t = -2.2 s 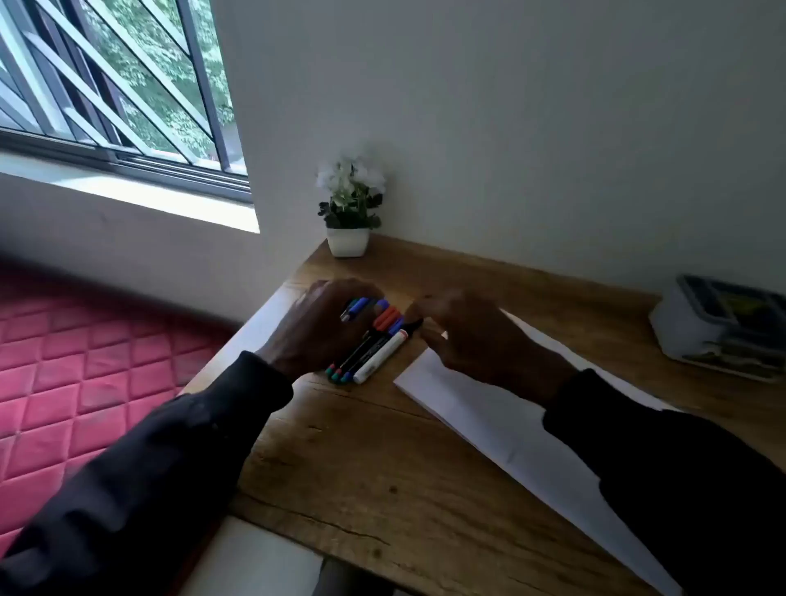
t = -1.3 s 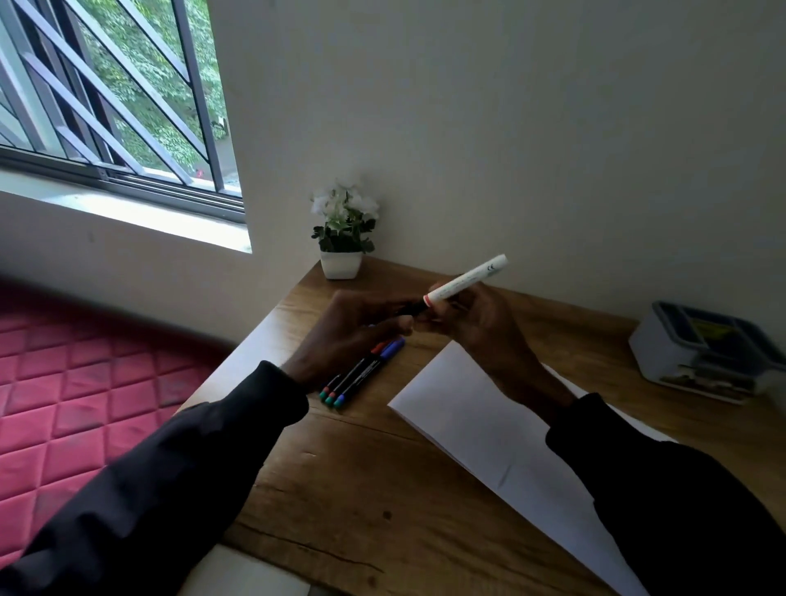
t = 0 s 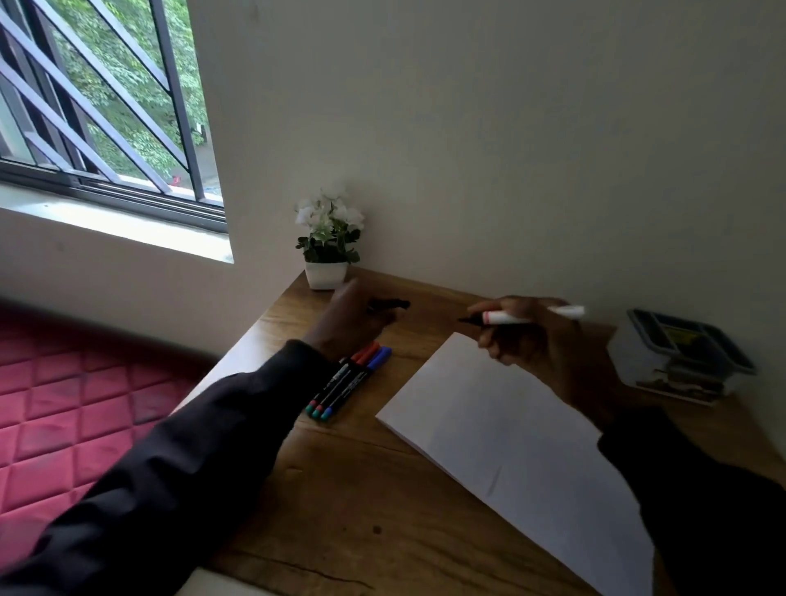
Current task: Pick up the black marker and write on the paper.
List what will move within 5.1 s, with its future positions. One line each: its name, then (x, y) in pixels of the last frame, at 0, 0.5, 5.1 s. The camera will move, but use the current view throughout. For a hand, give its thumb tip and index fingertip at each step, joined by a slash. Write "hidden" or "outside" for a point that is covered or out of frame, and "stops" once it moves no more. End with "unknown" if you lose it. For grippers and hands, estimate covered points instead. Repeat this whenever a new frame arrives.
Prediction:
white-barrelled black marker: (521, 316) (492, 360) (451, 401)
black marker cap: (393, 304) (404, 329) (396, 336)
left hand: (396, 313)/(389, 308) (415, 339)/(410, 328) (390, 401)/(416, 380)
right hand: (500, 306)/(473, 314) (470, 349)/(450, 355) (417, 407)/(417, 415)

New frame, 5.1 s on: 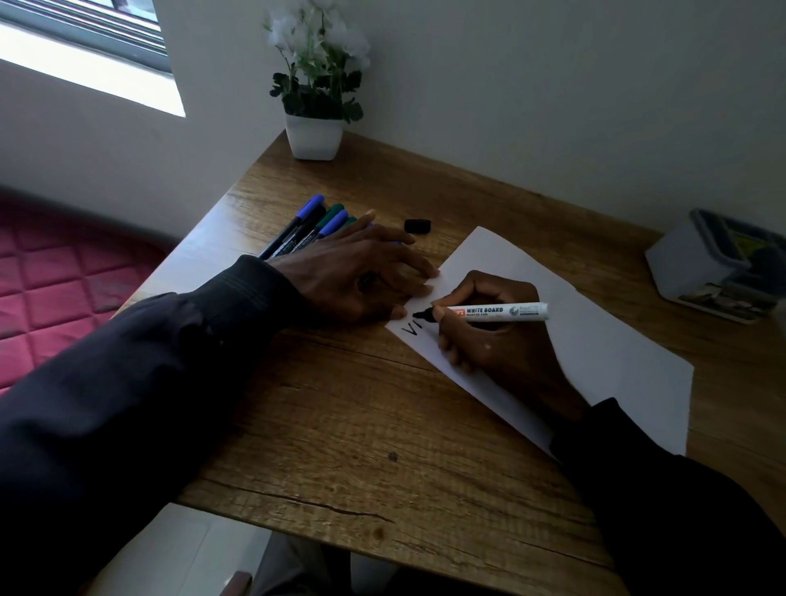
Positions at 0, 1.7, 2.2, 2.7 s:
white-barrelled black marker: (484, 312) (489, 309) (494, 301) (495, 300)
right hand: (438, 316)/(437, 325) (446, 307)/(450, 314) (451, 294)/(458, 304) (449, 294)/(453, 305)

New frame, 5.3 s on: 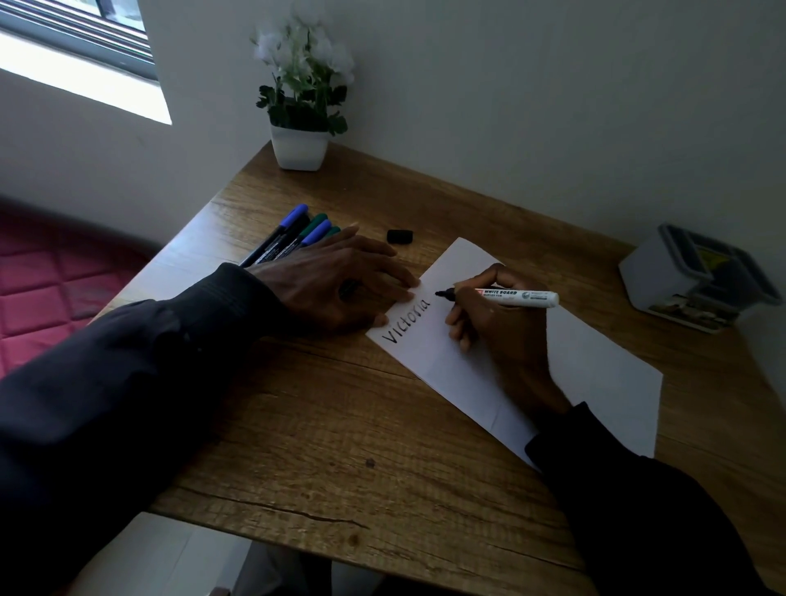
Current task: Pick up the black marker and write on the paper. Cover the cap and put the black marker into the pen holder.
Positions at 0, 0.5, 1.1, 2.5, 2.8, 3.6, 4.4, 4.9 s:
white-barrelled black marker: (500, 296) (523, 281) (543, 261) (558, 272) (576, 278) (656, 231) (691, 230) (680, 237)
black marker cap: (399, 236) (399, 236) (402, 231) (485, 247) (506, 251) (697, 170) (730, 196) (708, 207)
left hand: (385, 318)/(421, 287) (389, 311)/(422, 283) (407, 241)/(411, 226) (476, 253)/(492, 237) (501, 255)/(522, 247) (582, 221)/(577, 206) (563, 222)/(557, 209) (555, 221)/(553, 210)
right hand: (454, 288)/(455, 295) (486, 265)/(477, 266) (523, 242)/(504, 238) (550, 264)/(538, 250) (554, 272)/(561, 260) (665, 222)/(662, 222) (690, 221)/(695, 232) (702, 218)/(717, 221)

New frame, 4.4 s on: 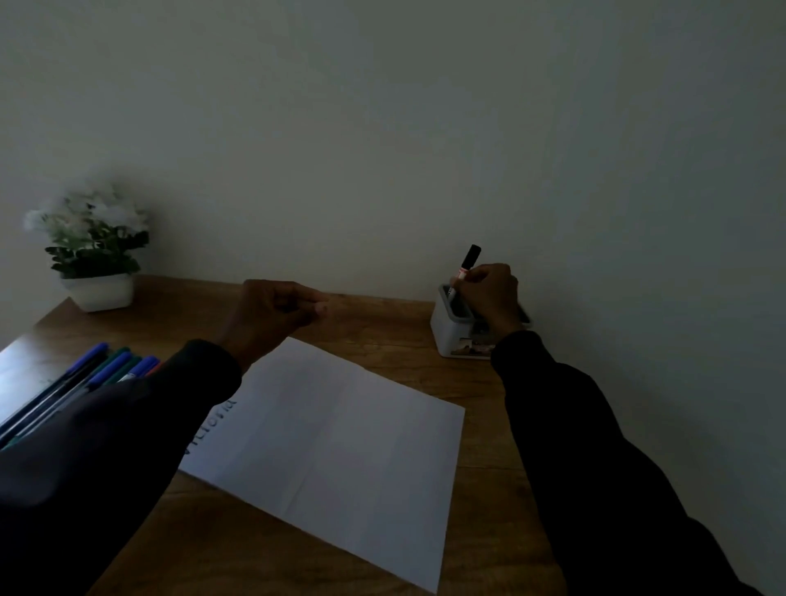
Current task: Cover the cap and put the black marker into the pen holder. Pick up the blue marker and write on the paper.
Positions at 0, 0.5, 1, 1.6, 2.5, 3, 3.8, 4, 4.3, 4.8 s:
black marker cap: (472, 257) (462, 267) stops
black-barrelled blue marker: hidden hidden hidden (120, 432) (230, 300) (288, 335) (317, 332) (305, 343) (294, 366) (289, 367)
blue marker cap: hidden hidden hidden (156, 391) (192, 350) (225, 342) (217, 351) (232, 351) (233, 362) (234, 371)
left hand: (324, 308)/(322, 299) (314, 309)/(315, 301) (259, 322)/(260, 313) (48, 375)/(53, 360) (170, 349)/(187, 343) (215, 344)/(224, 340) (211, 354)/(214, 345) (220, 354)/(226, 345) (227, 362)/(236, 352) (229, 371)/(236, 362)
right hand: (453, 280)/(462, 287) (459, 276)/(472, 275) (368, 298)/(369, 293) (173, 383)/(159, 375) (215, 333)/(205, 320) (245, 322)/(242, 334) (286, 328)/(264, 333) (262, 356)/(255, 361) (256, 376)/(253, 379) (250, 379)/(252, 380)

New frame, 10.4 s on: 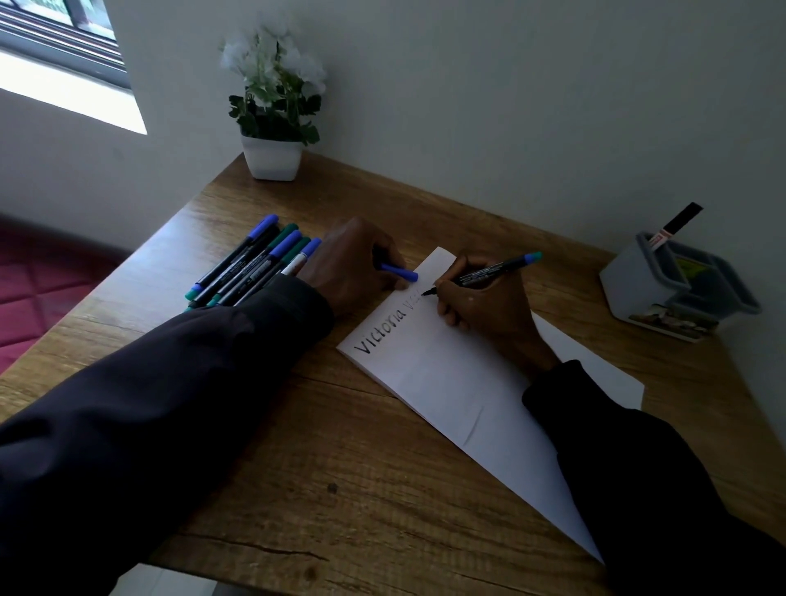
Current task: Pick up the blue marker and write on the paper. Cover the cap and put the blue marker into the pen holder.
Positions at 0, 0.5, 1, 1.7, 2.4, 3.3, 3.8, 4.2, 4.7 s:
black-barrelled blue marker: (485, 274) (482, 273) (487, 272) (487, 270) (494, 269) (522, 244) (563, 270) (569, 287) (555, 291)
blue marker cap: (400, 272) (400, 272) (400, 272) (400, 272) (400, 272) (407, 253) (430, 252) (440, 265) (464, 275)
left hand: (401, 276)/(403, 267) (403, 276)/(404, 265) (402, 276)/(404, 265) (402, 275)/(403, 265) (401, 275)/(404, 265) (408, 259)/(407, 251) (432, 266)/(440, 252) (448, 276)/(451, 260) (463, 287)/(484, 274)
right hand: (436, 280)/(441, 287) (437, 276)/(440, 281) (441, 273)/(443, 280) (442, 272)/(444, 277) (445, 272)/(450, 278) (481, 237)/(464, 239) (535, 260)/(510, 257) (539, 276)/(522, 274) (525, 275)/(499, 273)

